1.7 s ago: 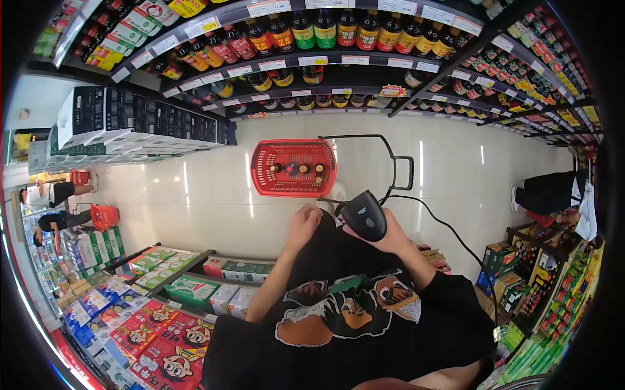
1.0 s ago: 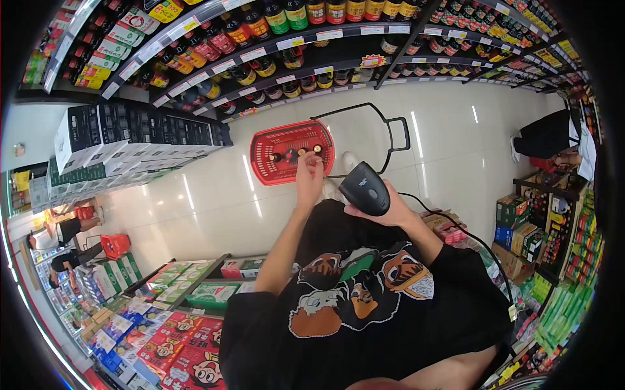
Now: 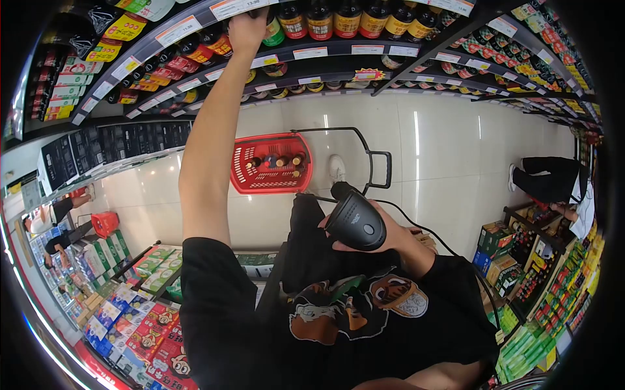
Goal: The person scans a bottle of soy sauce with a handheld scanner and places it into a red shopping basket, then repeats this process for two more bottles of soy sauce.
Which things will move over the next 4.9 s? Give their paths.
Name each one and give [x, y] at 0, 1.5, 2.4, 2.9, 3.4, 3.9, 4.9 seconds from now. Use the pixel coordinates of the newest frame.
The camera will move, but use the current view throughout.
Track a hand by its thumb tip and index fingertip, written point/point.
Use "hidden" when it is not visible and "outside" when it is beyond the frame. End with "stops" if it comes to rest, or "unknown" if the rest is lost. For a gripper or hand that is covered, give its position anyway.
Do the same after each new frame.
black handheld barcode scanner: [355, 221] [372, 221] [319, 234] [245, 265] [224, 275] [214, 283] [201, 287]
green-label soy sauce bottle with purple neck: [271, 29] [267, 43] [220, 214] [178, 228] [170, 229] [171, 234] [167, 241]
left hand: [268, 8]/[252, 4] [283, 39]/[270, 35] [146, 228]/[166, 222] [114, 238]/[134, 230] [118, 253]/[130, 224] [125, 237]/[135, 228] [122, 245]/[127, 233]
right hand: [336, 248]/[329, 225] [348, 241]/[349, 228] [292, 242]/[297, 197] [225, 268]/[225, 233] [208, 275]/[206, 244] [195, 284]/[200, 255] [183, 287]/[190, 256]

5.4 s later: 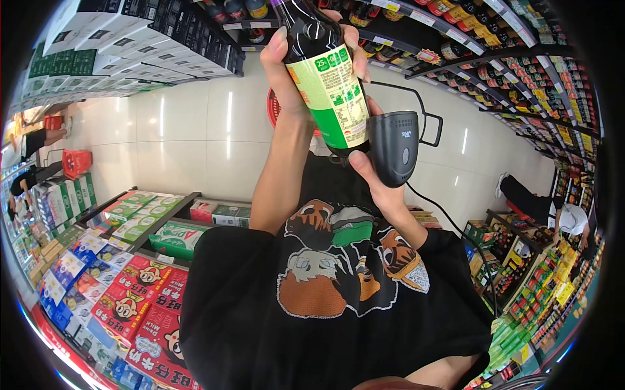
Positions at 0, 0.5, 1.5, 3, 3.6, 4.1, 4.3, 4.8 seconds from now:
black handheld barcode scanner: [394, 147] [398, 126] [399, 113] [378, 172] [424, 131] [478, 130] [476, 125] [434, 107]
green-label soy sauce bottle with purple neck: [323, 82] [326, 77] [334, 72] [301, 82] [347, 78] [438, 79] [440, 89] [403, 93]
left hand: [258, 41]/[336, 14] [244, 22]/outside [282, 12]/[330, 8] [266, 44]/[283, 31] [305, 42]/[336, 16] [459, 60]/[444, 28] [432, 54]/[422, 48] [383, 73]/[372, 70]
right hand: [349, 152]/[371, 105] [398, 127]/[344, 112] [394, 108]/[356, 100] [376, 198]/[384, 185] [418, 125]/[396, 101] [471, 122]/[454, 99] [468, 120]/[456, 101] [426, 108]/[412, 95]

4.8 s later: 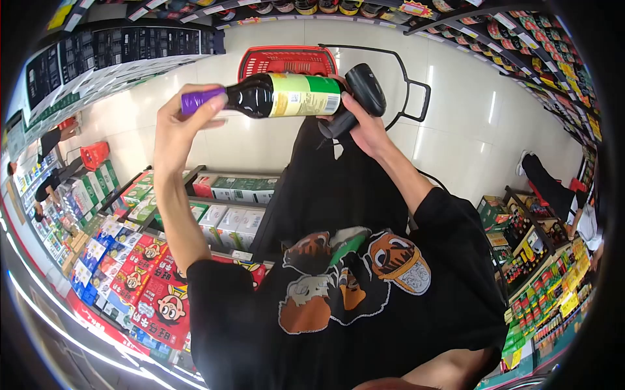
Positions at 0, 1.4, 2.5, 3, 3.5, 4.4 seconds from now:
black handheld barcode scanner: [364, 91] [366, 92] [365, 95] [367, 98] [397, 119] [533, 198]
green-label soy sauce bottle with purple neck: [275, 96] [311, 66] [319, 64] stops
left hand: [216, 95]/[217, 89] [313, 68]/[304, 71] [321, 69]/[314, 70] [319, 115]/[321, 118] [322, 71]/[328, 73] [504, 156]/[501, 148]
right hand: [345, 96]/[332, 77] [349, 92]/[348, 87] [346, 99]/[345, 94] [346, 100]/[347, 93] [370, 128]/[371, 113] [521, 201]/[522, 190]

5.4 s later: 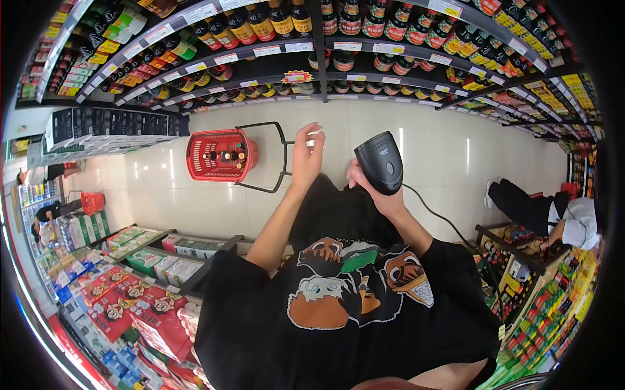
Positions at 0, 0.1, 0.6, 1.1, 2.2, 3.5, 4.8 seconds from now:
black handheld barcode scanner: [380, 163] [382, 155] [361, 129] [340, 134] [348, 130] [374, 207] [199, 180]
yellow-label soy sauce bottle with gold neck: [281, 19] [281, 19] [281, 19] [284, 24] [274, 32] [300, 180] [171, 153]
left hand: [321, 134]/[315, 123] [320, 124]/[312, 113] [281, 23]/[272, 14] [282, 7]/[277, 5] [276, 34]/[269, 25] [221, 155]/[259, 123] [155, 182]/[133, 148]
right hand: [355, 171]/[354, 164] [358, 167]/[357, 158] [339, 148]/[343, 133] [328, 155]/[332, 134] [327, 146]/[331, 134] [352, 218]/[337, 188] [187, 186]/[192, 169]

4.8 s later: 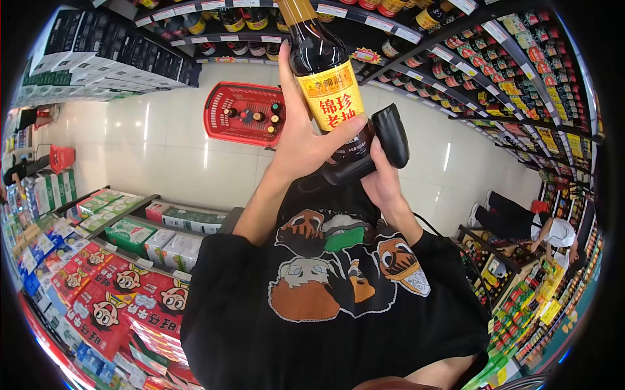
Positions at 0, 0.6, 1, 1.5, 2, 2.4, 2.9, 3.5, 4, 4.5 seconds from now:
black handheld barcode scanner: [389, 137] [390, 140] [392, 143] [355, 184] [359, 154] [341, 168] [342, 203] [358, 206] [411, 172] [443, 187]
yellow-label soy sauce bottle with gold neck: [327, 86] [320, 85] [317, 89] [287, 95] [287, 98] [291, 92] [260, 114] [278, 117] [356, 118] [408, 137]
left hand: [360, 121]/[288, 50] [351, 125]/[280, 53] [345, 128]/[285, 57] [235, 73]/[307, 57] [224, 74]/[299, 48] [230, 77]/[305, 64] [203, 81]/[273, 62] [235, 80]/[289, 76] [309, 88]/[369, 77] [401, 111]/[404, 105]
right hand: [371, 140]/[356, 119] [362, 145]/[362, 119] [362, 146]/[364, 115] [324, 167]/[336, 128] [320, 161]/[341, 115] [317, 157]/[339, 116] [306, 189]/[318, 157] [325, 201]/[325, 171] [377, 182]/[394, 138] [431, 207]/[433, 191]

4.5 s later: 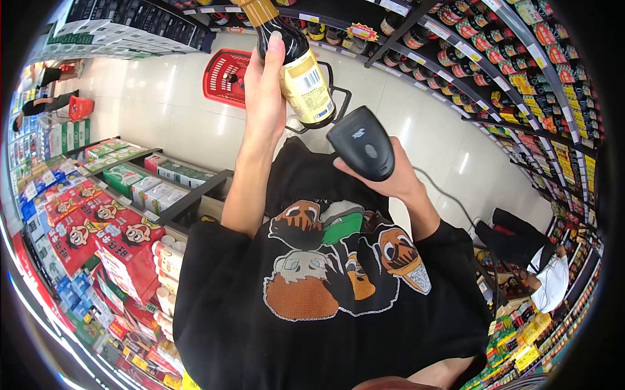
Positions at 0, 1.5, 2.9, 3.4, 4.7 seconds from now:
black handheld barcode scanner: [362, 144] [246, 156] [238, 52] [263, 48] [277, 65]
yellow-label soy sauce bottle with gold neck: [298, 73] [195, 123] [189, 87] [225, 65] [256, 71]
left hand: [270, 41]/[299, 42] [177, 110]/[190, 99] [143, 113]/[155, 110] [195, 81]/[204, 89] [256, 72]/[253, 70]
right hand: [339, 165]/[349, 148] [231, 183]/[242, 172] [218, 66]/[226, 55] [250, 55]/[255, 55] [263, 69]/[267, 68]

